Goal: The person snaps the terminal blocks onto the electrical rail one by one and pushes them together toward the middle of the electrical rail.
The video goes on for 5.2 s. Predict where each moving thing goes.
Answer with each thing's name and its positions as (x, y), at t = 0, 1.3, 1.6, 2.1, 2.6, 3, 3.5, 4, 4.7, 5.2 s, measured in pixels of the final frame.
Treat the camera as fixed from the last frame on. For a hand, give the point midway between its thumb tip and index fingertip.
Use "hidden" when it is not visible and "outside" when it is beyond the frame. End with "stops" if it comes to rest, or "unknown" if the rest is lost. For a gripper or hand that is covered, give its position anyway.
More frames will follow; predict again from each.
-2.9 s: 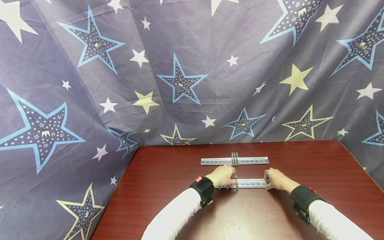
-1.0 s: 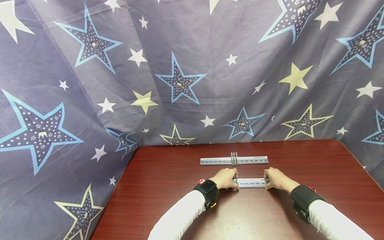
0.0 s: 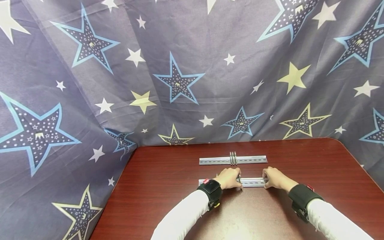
gray terminal block: (225, 182) (225, 182) (225, 182) (225, 181) (226, 181) (229, 181) (234, 181) (236, 181) stops
left hand: (233, 181) (221, 176) (219, 178) (219, 179) (219, 180) (223, 180) (226, 180) (228, 181) (230, 181) (232, 180)

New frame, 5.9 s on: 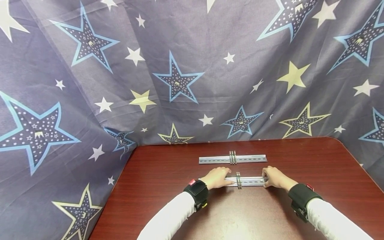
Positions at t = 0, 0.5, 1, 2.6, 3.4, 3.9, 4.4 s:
gray terminal block: hidden (218, 181) (217, 181) (218, 180) (226, 180) (232, 180) (234, 180)
left hand: (224, 176) (217, 175) (212, 177) (212, 179) (220, 178) (225, 178) (227, 177)

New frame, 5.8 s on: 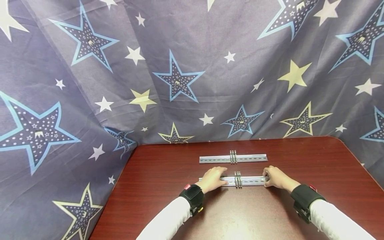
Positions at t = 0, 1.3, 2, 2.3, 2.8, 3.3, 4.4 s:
slotted metal rail: (235, 181) (235, 181) (235, 180) (234, 178) (233, 175) (233, 172) hidden
gray terminal block: (240, 179) (240, 179) (239, 179) (238, 177) (237, 174) (237, 171) hidden
gray terminal block: (238, 179) (238, 179) (237, 179) (236, 177) (235, 174) (235, 171) hidden
gray terminal block: (236, 180) (236, 180) (235, 179) (234, 177) (233, 174) (233, 171) hidden
left hand: (220, 175) (200, 183) (199, 182) (198, 180) (198, 177) (199, 174) unknown
right hand: (256, 181) (255, 181) (254, 180) (253, 178) (252, 175) (252, 173) unknown

